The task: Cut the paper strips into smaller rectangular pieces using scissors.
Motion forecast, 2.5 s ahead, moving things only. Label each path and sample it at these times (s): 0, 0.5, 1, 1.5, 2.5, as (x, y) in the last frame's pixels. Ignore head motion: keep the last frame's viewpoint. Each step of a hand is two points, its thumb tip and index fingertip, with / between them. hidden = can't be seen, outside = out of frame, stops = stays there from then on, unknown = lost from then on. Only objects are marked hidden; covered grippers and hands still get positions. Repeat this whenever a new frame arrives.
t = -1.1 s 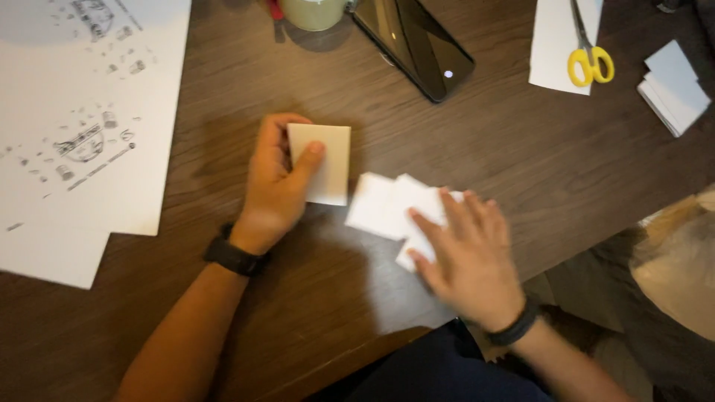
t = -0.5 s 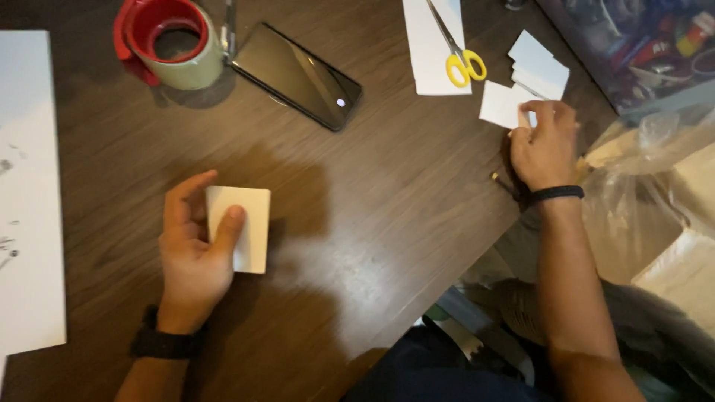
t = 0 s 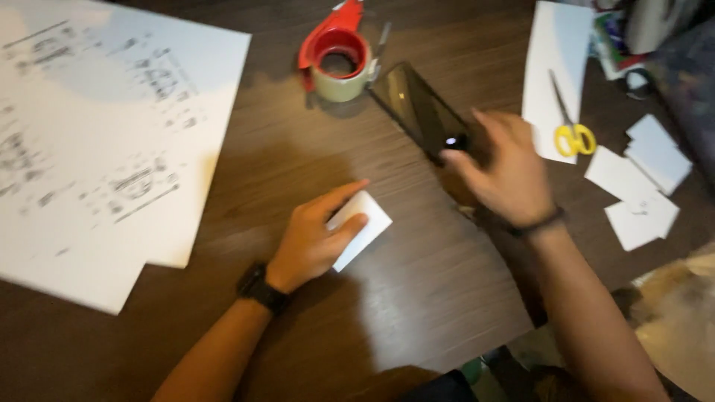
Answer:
stack of white paper cards: (357, 228) (324, 272) (336, 274) (343, 278) (345, 268)
black smartphone: (419, 109) (432, 99) (386, 130) (367, 154) (364, 145)
left hand: (364, 217)/(365, 183) (333, 271)/(333, 236) (344, 269)/(346, 243) (346, 276)/(351, 248) (348, 266)/(337, 261)
right hand: (456, 151)/(486, 113) (424, 133)/(456, 87) (400, 141)/(377, 127) (364, 218)/(363, 156) (368, 192)/(350, 154)

